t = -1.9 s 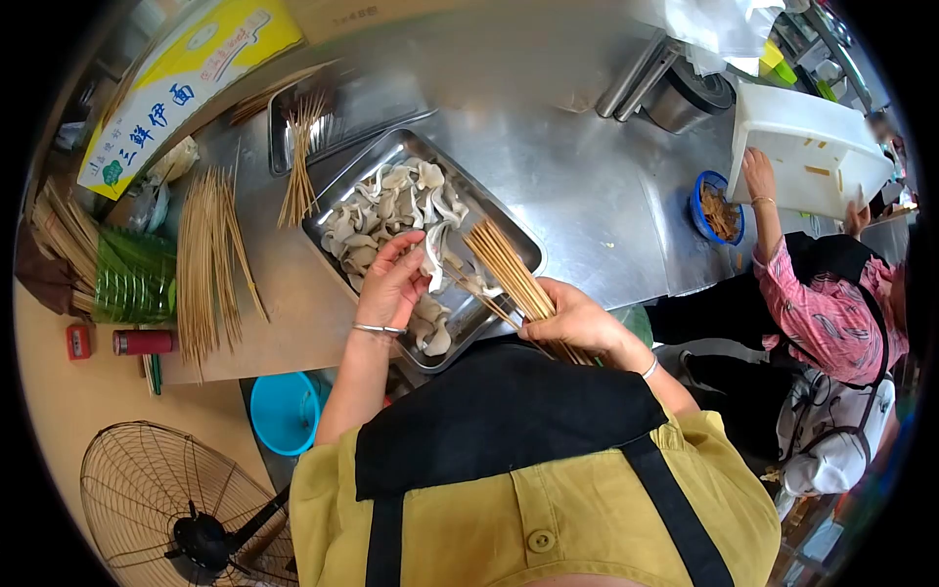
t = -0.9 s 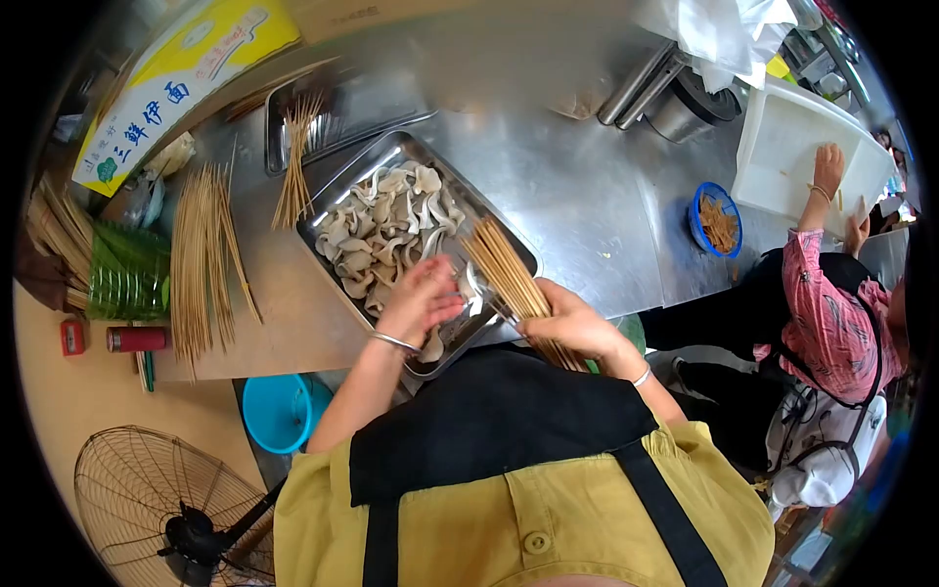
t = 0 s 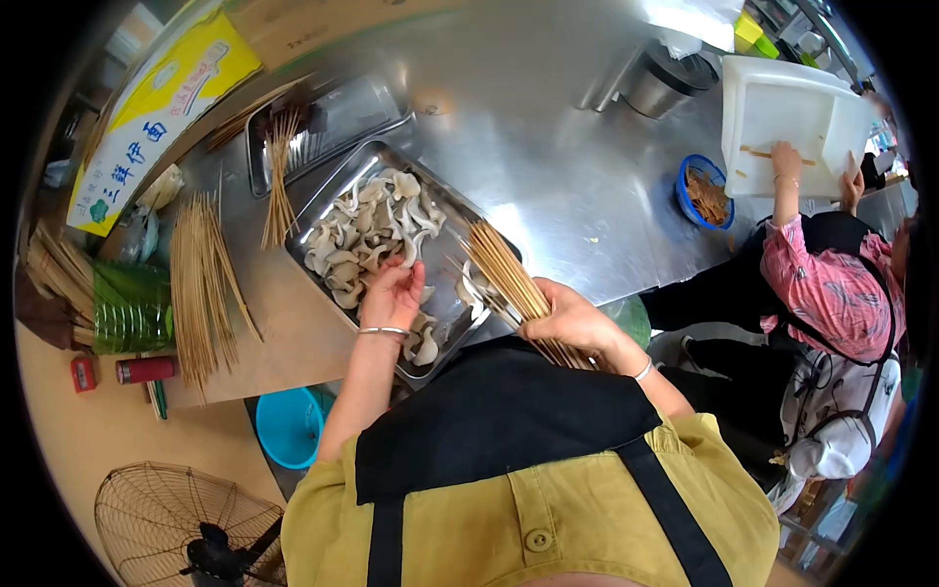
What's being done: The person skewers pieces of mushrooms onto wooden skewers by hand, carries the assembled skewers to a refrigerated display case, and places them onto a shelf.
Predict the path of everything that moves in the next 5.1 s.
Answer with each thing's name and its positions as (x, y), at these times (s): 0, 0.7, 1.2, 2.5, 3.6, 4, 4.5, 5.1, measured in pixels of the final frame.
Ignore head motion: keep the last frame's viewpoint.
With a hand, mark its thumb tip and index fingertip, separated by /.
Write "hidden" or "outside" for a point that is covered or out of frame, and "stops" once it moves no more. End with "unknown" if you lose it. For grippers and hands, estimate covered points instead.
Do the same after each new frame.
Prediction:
bundle of wooden skewers: (522, 291) (503, 299) (505, 301) (505, 300) (524, 307) (532, 295) (538, 297) (514, 305)
oyster mushroom piece: (409, 251) (408, 262) (406, 275) (430, 274) (475, 301) (469, 282) (483, 284) hidden
left hand: (406, 269)/(401, 259) (397, 271)/(401, 270) (392, 266)/(389, 249) (412, 254)/(415, 253) (463, 278)/(458, 265) (416, 325)/(418, 312) (417, 320)/(424, 309) (394, 287)/(386, 269)
right hand: (522, 330)/(513, 295) (507, 338)/(501, 307) (505, 340)/(500, 307) (506, 345)/(502, 306) (526, 338)/(512, 307) (527, 328)/(514, 298) (535, 331)/(527, 300) (517, 341)/(513, 313)

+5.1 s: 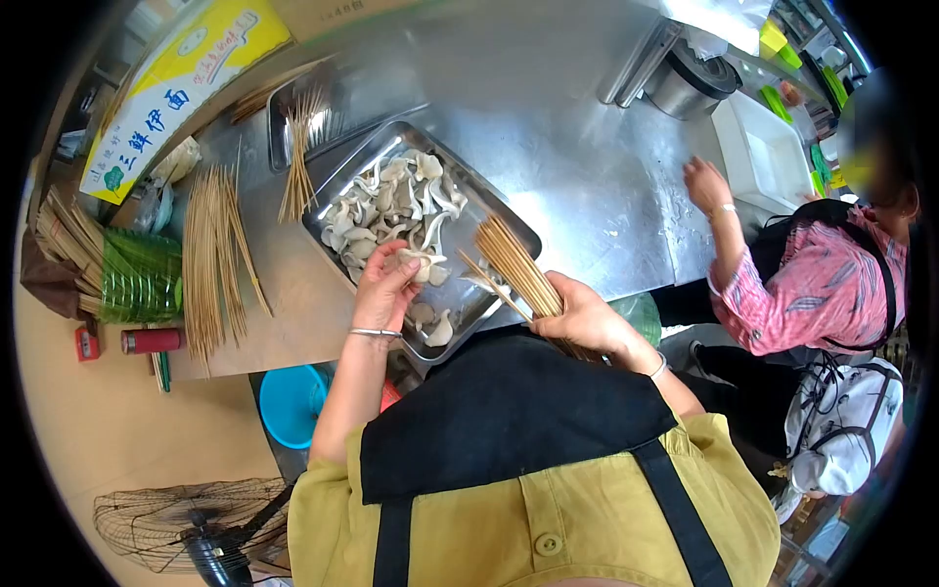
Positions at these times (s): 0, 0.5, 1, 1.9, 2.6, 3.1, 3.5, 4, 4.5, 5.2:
bundle of wooden skewers: (534, 288) (521, 291) (517, 288) (516, 285) (514, 277) (514, 280) (521, 276) (549, 269) (547, 272) (529, 279)
oyster mushroom piece: (423, 266) (413, 255) (417, 247) (412, 243) (419, 246) (439, 268) (475, 271) (493, 260) (494, 261) hidden
oyster mushroom piece: hidden hidden hidden hidden hidden hidden hidden (436, 273) (424, 266) (414, 243)
left hand: (413, 263)/(406, 245) (405, 238)/(396, 226) (415, 252)/(409, 222) (408, 245)/(399, 212) (412, 245)/(405, 229) (428, 255)/(421, 246) (468, 257)/(457, 254) (429, 278)/(433, 260) (423, 266)/(422, 256) (404, 243)/(407, 234)
right hand: (535, 324)/(533, 296) (524, 335)/(520, 305) (520, 330)/(514, 297) (522, 328)/(510, 295) (520, 323)/(510, 290) (520, 325)/(513, 289) (527, 314)/(523, 275) (552, 307)/(545, 281) (549, 310)/(542, 277) (528, 320)/(516, 284)

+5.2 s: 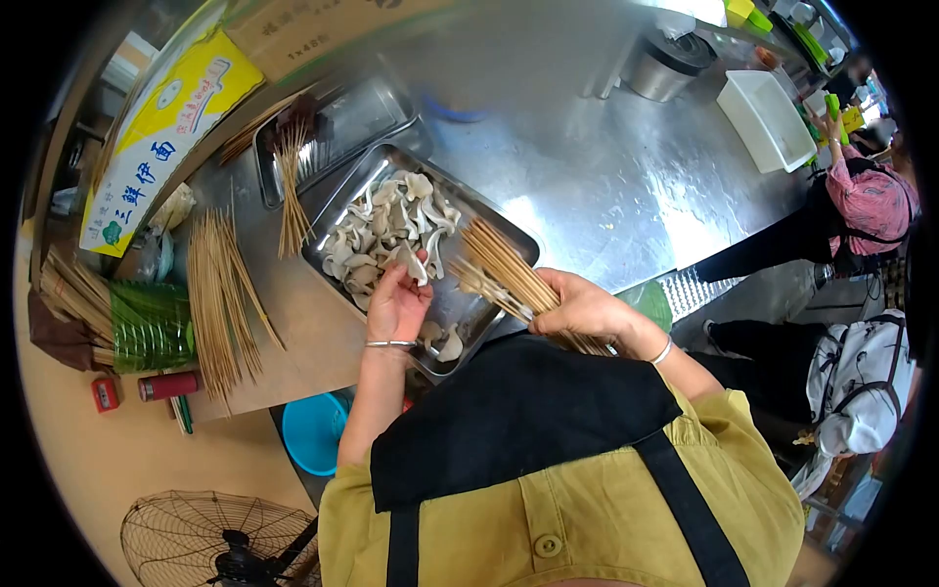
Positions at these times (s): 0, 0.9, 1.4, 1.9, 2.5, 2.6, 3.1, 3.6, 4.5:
oyster mushroom piece: (412, 264) (414, 262) (432, 272) (472, 289) (476, 272) hidden hidden hidden hidden
oyster mushroom piece: (450, 345) (450, 345) (450, 345) (450, 345) (450, 345) (449, 343) (452, 321) (431, 277) (431, 258)
left hand: (402, 265)/(405, 255) (408, 262)/(397, 254) (423, 269)/(411, 271) (462, 278)/(449, 281) (427, 310)/(423, 301) (452, 326)/(439, 320) (448, 320)/(446, 312) (414, 280)/(423, 274) (417, 260)/(413, 250)

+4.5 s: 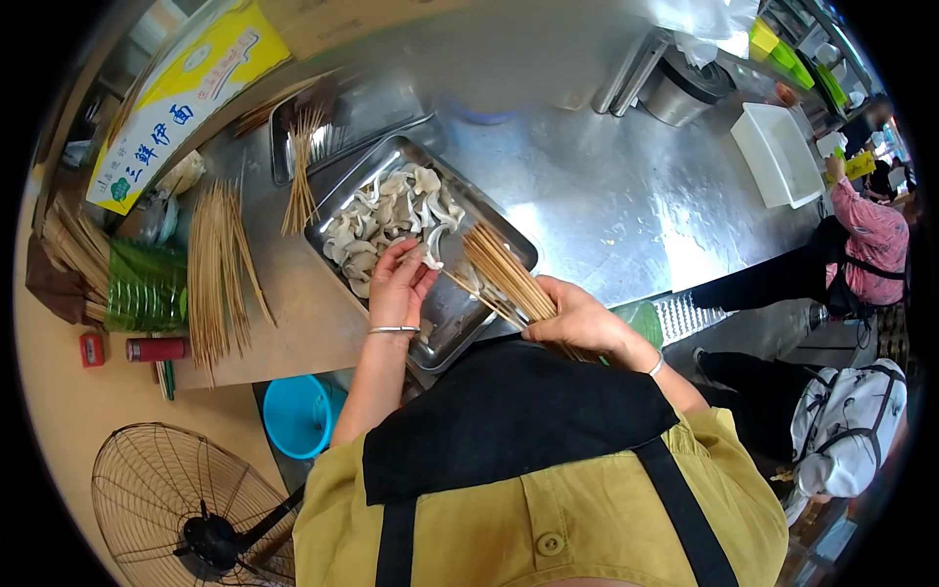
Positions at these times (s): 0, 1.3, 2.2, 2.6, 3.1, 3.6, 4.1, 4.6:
oyster mushroom piece: (430, 251) (481, 287) (474, 289) hidden hidden hidden hidden hidden
oyster mushroom piece: hidden hidden (430, 337) (418, 278) (436, 267) (431, 266) (466, 296) (485, 281)
left hand: (416, 252)/(414, 242) (468, 274)/(466, 269) (433, 335)/(423, 322) (418, 292)/(416, 263) (421, 268)/(419, 252) (420, 268)/(418, 253) (455, 287)/(459, 280) (429, 230)/(417, 235)
right hand: (526, 333)/(517, 295) (523, 330)/(517, 291) (532, 328)/(523, 298) (525, 333)/(516, 295) (525, 337)/(515, 299) (522, 341)/(512, 302) (522, 342)/(512, 302) (546, 331)/(535, 306)

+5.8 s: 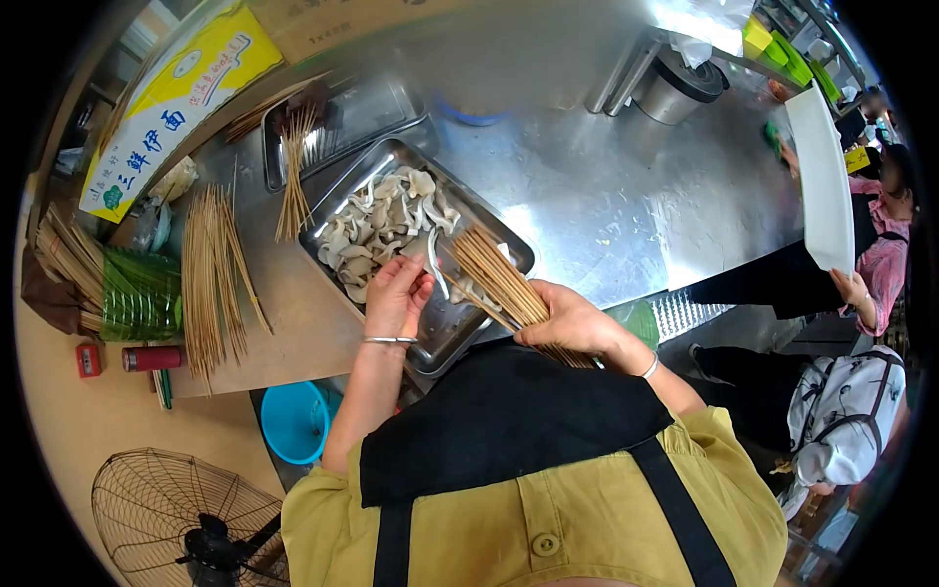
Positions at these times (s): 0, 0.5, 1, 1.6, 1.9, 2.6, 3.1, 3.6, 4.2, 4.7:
bundle of wooden skewers: (515, 293) (510, 295) (513, 288) (546, 278) (555, 276) (531, 287) (512, 293) (508, 295) (512, 295) (541, 285)
oyster mushroom piece: (434, 263) (443, 279) (475, 290) (499, 268) (508, 264) hidden hidden hidden hidden hidden
oyster mushroom piece: hidden hidden hidden (433, 239) (438, 238) (423, 254) (412, 257) (422, 274) (460, 291) (476, 276)
left hand: (417, 255)/(419, 262) (430, 263)/(425, 255) (462, 270)/(459, 268) (430, 251)/(422, 242) (440, 248)/(428, 237) (408, 256)/(406, 250) (397, 255)/(394, 241) (407, 264)/(409, 258) (443, 272)/(443, 273) (419, 260)/(406, 270)
right hand: (517, 338)/(509, 298) (516, 339)/(510, 303) (520, 333)/(516, 298) (551, 314)/(540, 279) (552, 317)/(543, 284) (531, 329)/(524, 296) (517, 340)/(505, 300) (516, 342)/(504, 304) (520, 331)/(514, 295) (546, 317)/(531, 293)

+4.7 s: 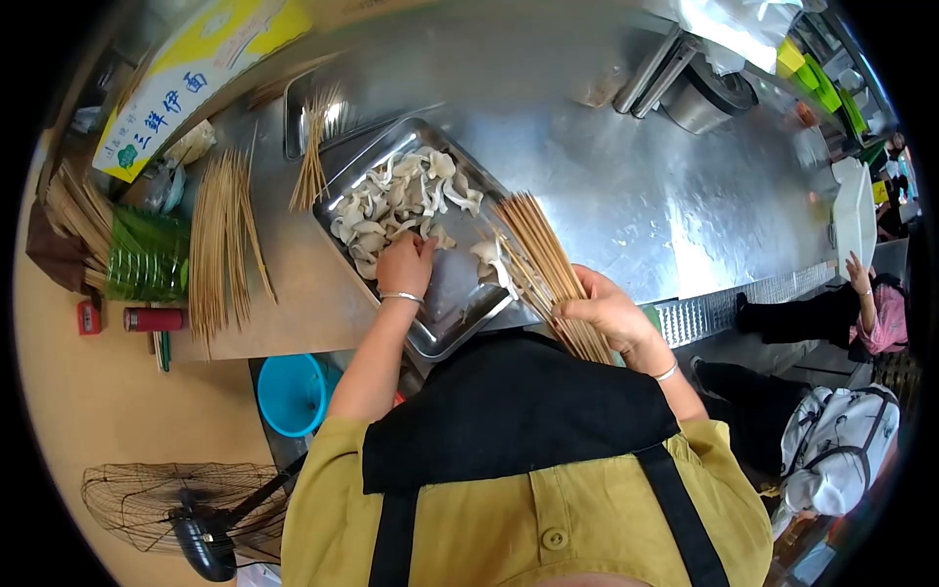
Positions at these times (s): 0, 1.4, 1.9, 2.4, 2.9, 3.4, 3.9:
bundle of wooden skewers: (556, 277) (537, 277) (531, 279) (528, 281) (560, 270) (557, 271) (526, 279)
oyster mushroom piece: (427, 233) (449, 240) (451, 249) (474, 270) (508, 255) hidden hidden
left hand: (433, 241)/(419, 249) (435, 228)/(431, 218) (437, 233)/(432, 226) (460, 253)/(449, 249) (438, 235)/(426, 224) (454, 245)/(448, 236) (422, 241)/(419, 227)
right hand: (558, 310)/(544, 285) (540, 329)/(537, 288) (535, 331)/(532, 291) (533, 330)/(532, 290) (559, 315)/(554, 277) (555, 316)/(551, 283) (530, 330)/(530, 292)

